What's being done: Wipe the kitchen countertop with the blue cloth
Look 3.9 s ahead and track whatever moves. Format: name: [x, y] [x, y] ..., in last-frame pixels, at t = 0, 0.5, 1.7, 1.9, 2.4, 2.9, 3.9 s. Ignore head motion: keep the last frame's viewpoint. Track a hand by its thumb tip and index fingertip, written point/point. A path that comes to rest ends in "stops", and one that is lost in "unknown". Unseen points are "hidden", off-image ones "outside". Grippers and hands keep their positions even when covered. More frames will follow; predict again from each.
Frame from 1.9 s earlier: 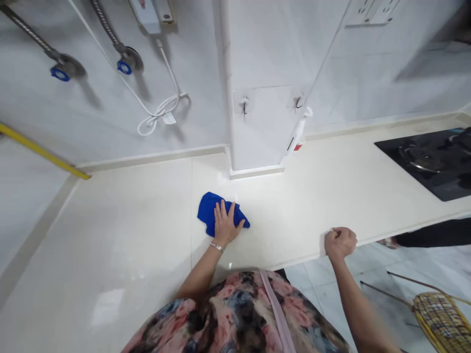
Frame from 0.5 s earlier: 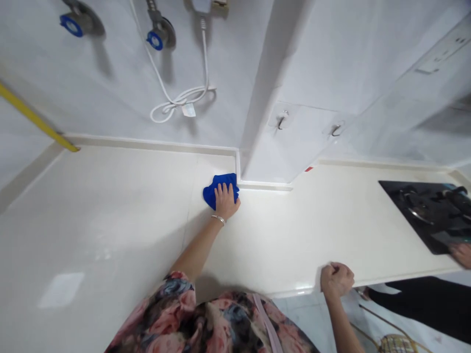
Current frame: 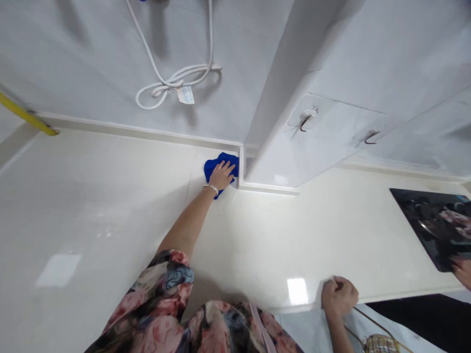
blue cloth: [221, 171] [223, 159] [220, 179] [217, 171] [223, 163] [222, 166] [224, 212]
left hand: [231, 175]/[233, 165] [234, 162]/[236, 154] [232, 178]/[226, 167] [231, 171]/[220, 158] [236, 162]/[232, 154] [234, 165]/[235, 155] [234, 215]/[241, 205]

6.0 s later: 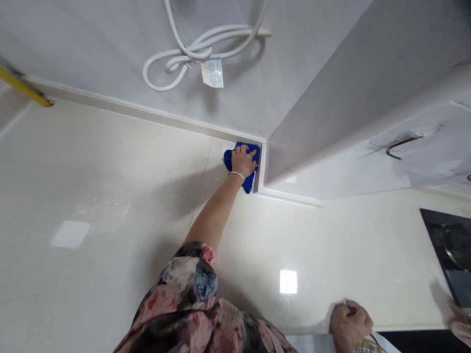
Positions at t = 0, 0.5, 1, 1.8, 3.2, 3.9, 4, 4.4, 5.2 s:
blue cloth: [243, 162] [215, 155] [128, 151] [195, 218] [284, 276] [338, 259] [322, 241] [248, 228] [332, 280]
left hand: [254, 160]/[255, 152] [224, 149]/[229, 145] [139, 145]/[129, 136] [211, 222]/[211, 202] [202, 231]/[194, 209] stops

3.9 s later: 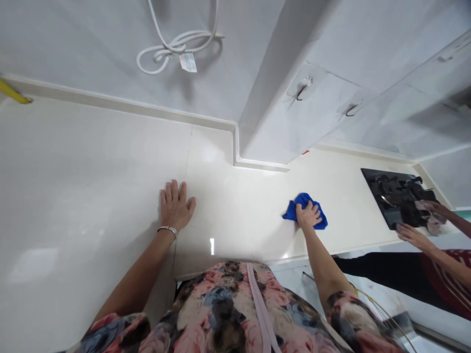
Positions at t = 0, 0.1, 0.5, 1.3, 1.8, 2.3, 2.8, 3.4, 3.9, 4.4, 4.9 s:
blue cloth: [306, 212] [292, 200] [231, 195] [303, 226] [235, 214] [234, 228] [252, 230] [251, 230] [251, 230] [296, 242] [274, 202]
left hand: [192, 199]/[183, 184] [192, 199]/[183, 184] [192, 199]/[183, 184] [194, 199]/[184, 184] [194, 200]/[185, 185] [192, 201]/[183, 187] [200, 236]/[193, 216] [166, 239]/[204, 217] [184, 226]/[212, 206] [196, 190]/[190, 178] [196, 189]/[191, 175]
right hand: [299, 204]/[308, 201] [285, 194]/[295, 190] [222, 200]/[224, 183] [299, 221]/[306, 216] [224, 218]/[226, 203] [227, 231]/[225, 218] [244, 231]/[245, 219] [244, 230]/[245, 219] [244, 230]/[244, 218] [291, 241]/[292, 230] [265, 200]/[273, 191]

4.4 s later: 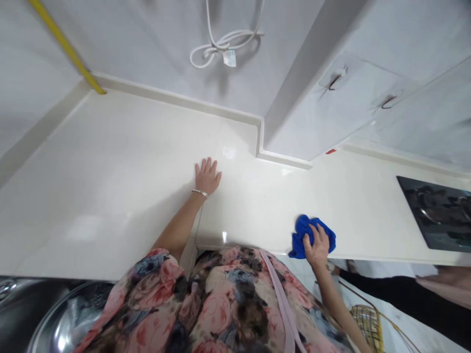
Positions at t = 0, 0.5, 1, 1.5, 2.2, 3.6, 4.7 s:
blue cloth: [312, 237] [292, 196] [241, 192] [303, 236] [239, 165] [323, 239] [330, 232]
right hand: [306, 235]/[309, 225] [284, 193]/[292, 186] [236, 199]/[230, 186] [300, 241]/[294, 228] [233, 168]/[231, 158] [318, 236]/[321, 227] [326, 224]/[333, 220]

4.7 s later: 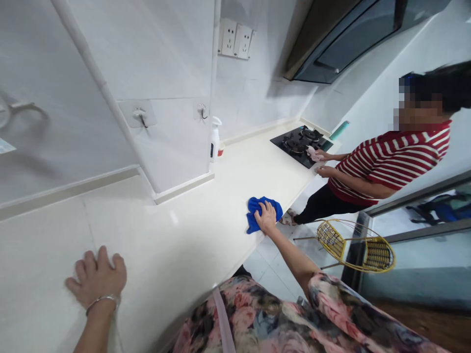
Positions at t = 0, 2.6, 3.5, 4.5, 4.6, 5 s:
blue cloth: [263, 214] [233, 222] [216, 205] [46, 306] [47, 319] [140, 322]
left hand: [119, 257]/[104, 245] outside outside outside outside outside
right hand: [257, 211]/[259, 203] [221, 225]/[226, 211] [205, 208]/[211, 196] [28, 343]/[4, 330] [39, 349]/[5, 347] [147, 337]/[112, 349]

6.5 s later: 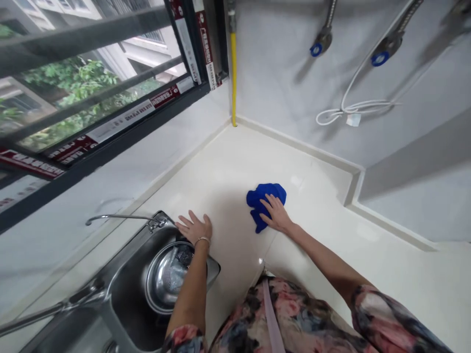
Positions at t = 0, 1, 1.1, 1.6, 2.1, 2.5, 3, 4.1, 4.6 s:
blue cloth: [266, 203] [237, 201] [241, 200] [209, 203] [241, 173] [241, 201] [183, 203] [246, 142] [269, 156]
right hand: [261, 214]/[260, 200] [243, 193]/[245, 180] [237, 201]/[238, 187] [205, 203]/[198, 193] [236, 170]/[236, 162] [239, 200]/[238, 188] [181, 204]/[171, 202] [241, 139]/[244, 133] [266, 151]/[273, 145]

